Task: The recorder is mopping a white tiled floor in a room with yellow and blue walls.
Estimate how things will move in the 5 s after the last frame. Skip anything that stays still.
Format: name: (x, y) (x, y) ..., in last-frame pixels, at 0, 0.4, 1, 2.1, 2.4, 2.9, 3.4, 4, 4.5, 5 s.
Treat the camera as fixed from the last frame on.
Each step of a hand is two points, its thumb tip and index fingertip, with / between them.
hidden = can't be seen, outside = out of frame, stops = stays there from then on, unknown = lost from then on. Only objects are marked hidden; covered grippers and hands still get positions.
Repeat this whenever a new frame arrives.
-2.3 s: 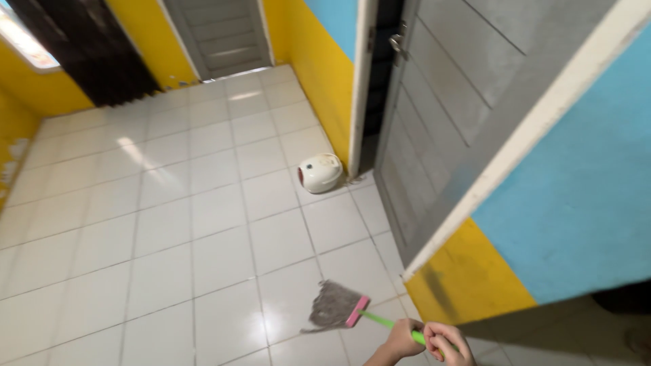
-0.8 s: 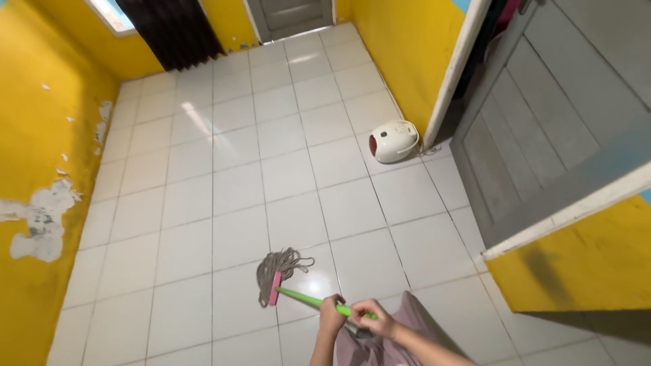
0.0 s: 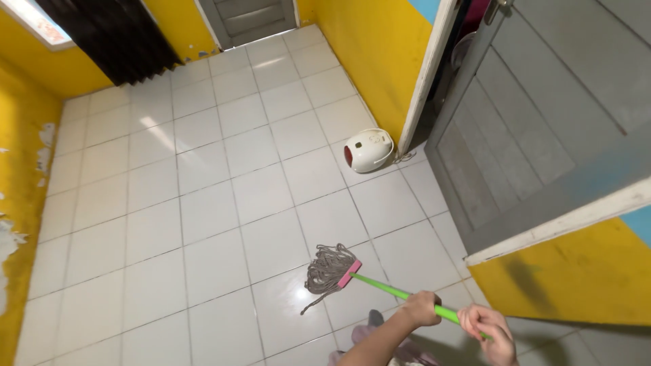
string mop with green handle and pink clamp: (374, 284) (336, 259) (254, 244) (202, 225) (204, 223) (228, 250) (355, 221) (457, 247) (312, 302) outside
left hand: (436, 316)/(437, 311) (392, 292)/(392, 288) (302, 268)/(304, 263) (243, 259)/(245, 250) (247, 259)/(249, 256) (286, 265)/(288, 263) (403, 256)/(408, 252) (488, 297)/(475, 296) (382, 312)/(379, 311) outside
right hand: (479, 325)/(481, 330) (418, 303)/(417, 305) (294, 267)/(294, 273) (217, 268)/(216, 269) (222, 268)/(221, 272) (274, 262)/(276, 270) (414, 259)/(410, 266) (485, 303)/(479, 306) (398, 316)/(392, 320) outside

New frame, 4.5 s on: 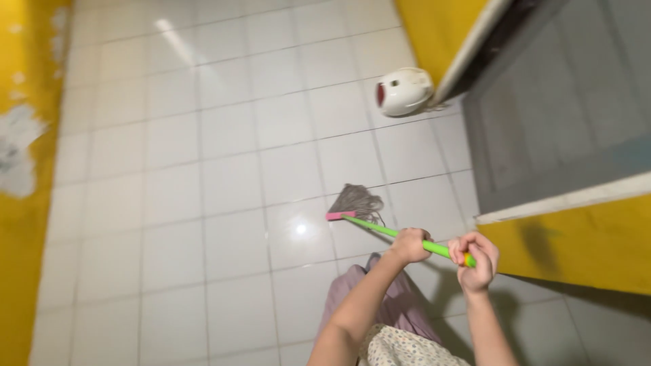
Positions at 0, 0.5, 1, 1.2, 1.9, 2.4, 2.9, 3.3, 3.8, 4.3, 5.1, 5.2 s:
string mop with green handle and pink clamp: (366, 225) (244, 306) (393, 318) (512, 337) outside outside outside outside outside outside outside outside
left hand: (432, 246)/(428, 246) (305, 302)/(302, 308) (455, 335)/(449, 339) outside outside outside outside outside outside outside outside outside
right hand: (474, 248)/(465, 251) (317, 331)/(316, 336) outside outside outside outside outside outside outside outside outside outside

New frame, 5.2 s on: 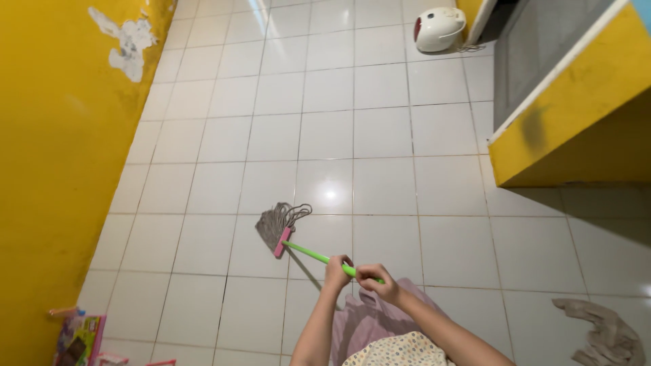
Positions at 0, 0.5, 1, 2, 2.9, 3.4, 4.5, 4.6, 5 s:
string mop with green handle and pink clamp: (303, 251) (474, 259) (641, 309) outside outside outside (357, 334) (338, 315) (282, 251)
left hand: (354, 268)/(351, 265) (533, 297)/(527, 291) outside outside outside outside (428, 333)/(423, 327) (410, 318)/(405, 313) (349, 267)/(344, 261)
right hand: (365, 282)/(367, 284) (587, 312)/(583, 318) outside outside outside outside outside (428, 353)/(424, 350) (349, 279)/(348, 279)

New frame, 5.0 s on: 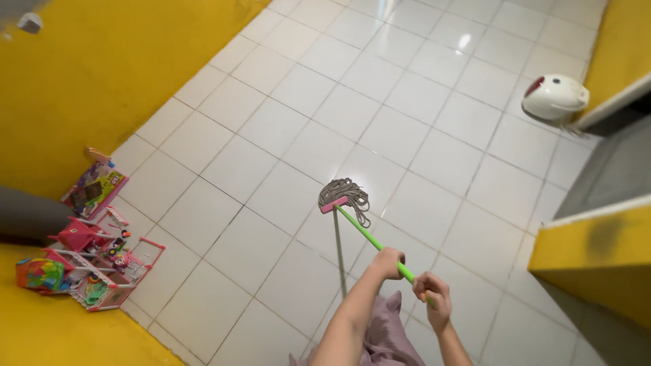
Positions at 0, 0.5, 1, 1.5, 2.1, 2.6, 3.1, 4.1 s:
string mop with green handle and pink clamp: (356, 225) (352, 156) (333, 124) (296, 73) (281, 29) outside outside outside
left hand: (404, 274)/(401, 267) (392, 187)/(384, 186) (367, 153)/(362, 154) (334, 105)/(329, 105) (317, 54)/(312, 50) (282, 15)/(281, 18) outside outside
right hand: (427, 292)/(423, 291) (403, 187)/(400, 189) (372, 153)/(371, 153) (333, 93)/(332, 94) (310, 34)/(309, 35) outside outside outside

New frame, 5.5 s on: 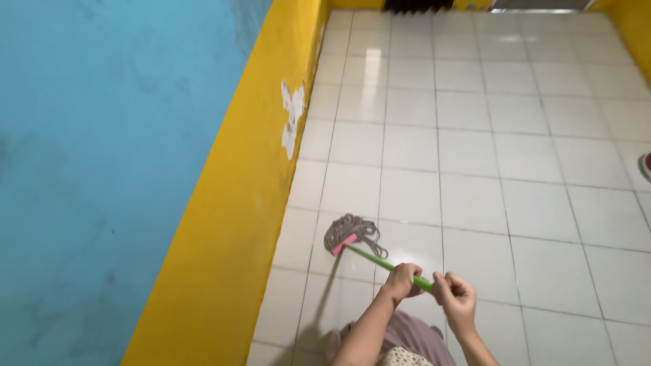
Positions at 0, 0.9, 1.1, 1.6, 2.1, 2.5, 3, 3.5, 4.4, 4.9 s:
string mop with green handle and pink clamp: (366, 255) (381, 270) (433, 279) (599, 347) (524, 341) (379, 339) outside outside outside outside
left hand: (423, 286)/(413, 286) (440, 300)/(431, 299) (493, 326)/(487, 322) outside outside outside/(429, 364) outside outside outside outside
right hand: (433, 279)/(438, 298) (463, 306)/(483, 320) (537, 337)/(557, 357) outside outside outside outside outside outside outside

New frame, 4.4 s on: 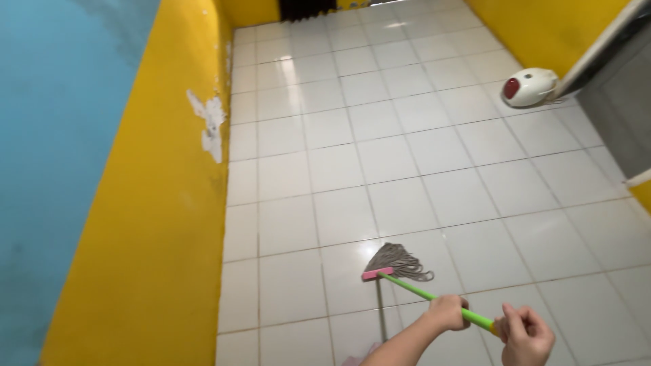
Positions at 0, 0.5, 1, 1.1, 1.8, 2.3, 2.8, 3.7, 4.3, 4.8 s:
string mop with green handle and pink clamp: (404, 285) (262, 337) outside (267, 363) outside outside outside outside (442, 334) (299, 299)
left hand: (467, 322)/(465, 315) (328, 335)/(329, 330) (317, 355)/(315, 354) (338, 354)/(337, 355) outside outside outside outside outside (357, 320)/(355, 316)
right hand: (507, 305)/(511, 327) (332, 320)/(342, 337) outside outside outside outside outside outside outside (361, 306)/(371, 320)

